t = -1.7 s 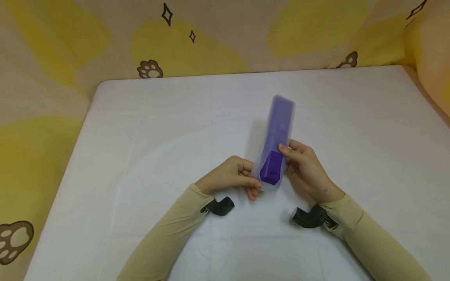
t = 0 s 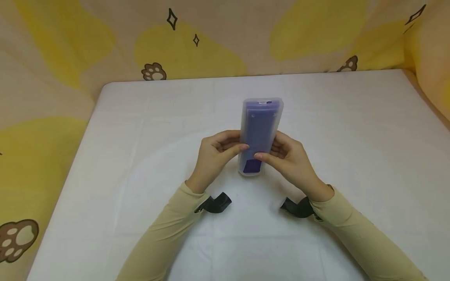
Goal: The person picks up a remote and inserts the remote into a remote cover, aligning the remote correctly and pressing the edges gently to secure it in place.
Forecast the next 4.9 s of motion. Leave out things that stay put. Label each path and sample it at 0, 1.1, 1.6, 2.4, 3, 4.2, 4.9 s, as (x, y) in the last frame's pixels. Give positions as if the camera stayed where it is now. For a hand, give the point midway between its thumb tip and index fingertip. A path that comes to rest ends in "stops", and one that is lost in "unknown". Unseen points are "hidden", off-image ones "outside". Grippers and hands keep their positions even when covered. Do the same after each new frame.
purple remote in translucent cover: (258, 137) (255, 145) (258, 143) (255, 145) (251, 146) (245, 138) (243, 137)
left hand: (243, 141) (244, 141) (243, 143) (248, 147) (252, 148) (235, 136) (235, 138)
right hand: (255, 144) (256, 146) (260, 144) (257, 146) (256, 148) (251, 157) (252, 155)

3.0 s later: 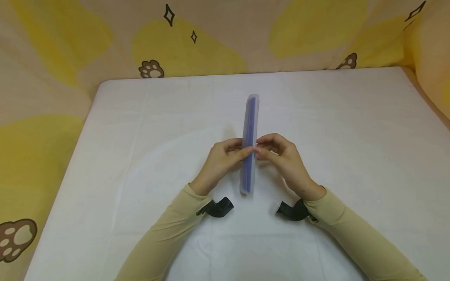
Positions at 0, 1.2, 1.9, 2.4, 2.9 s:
purple remote in translucent cover: (250, 144) (243, 136) (241, 135) (243, 136) (243, 138)
left hand: (250, 146) (233, 134) (234, 136) stops
right hand: (254, 147) (250, 155) (250, 154) stops

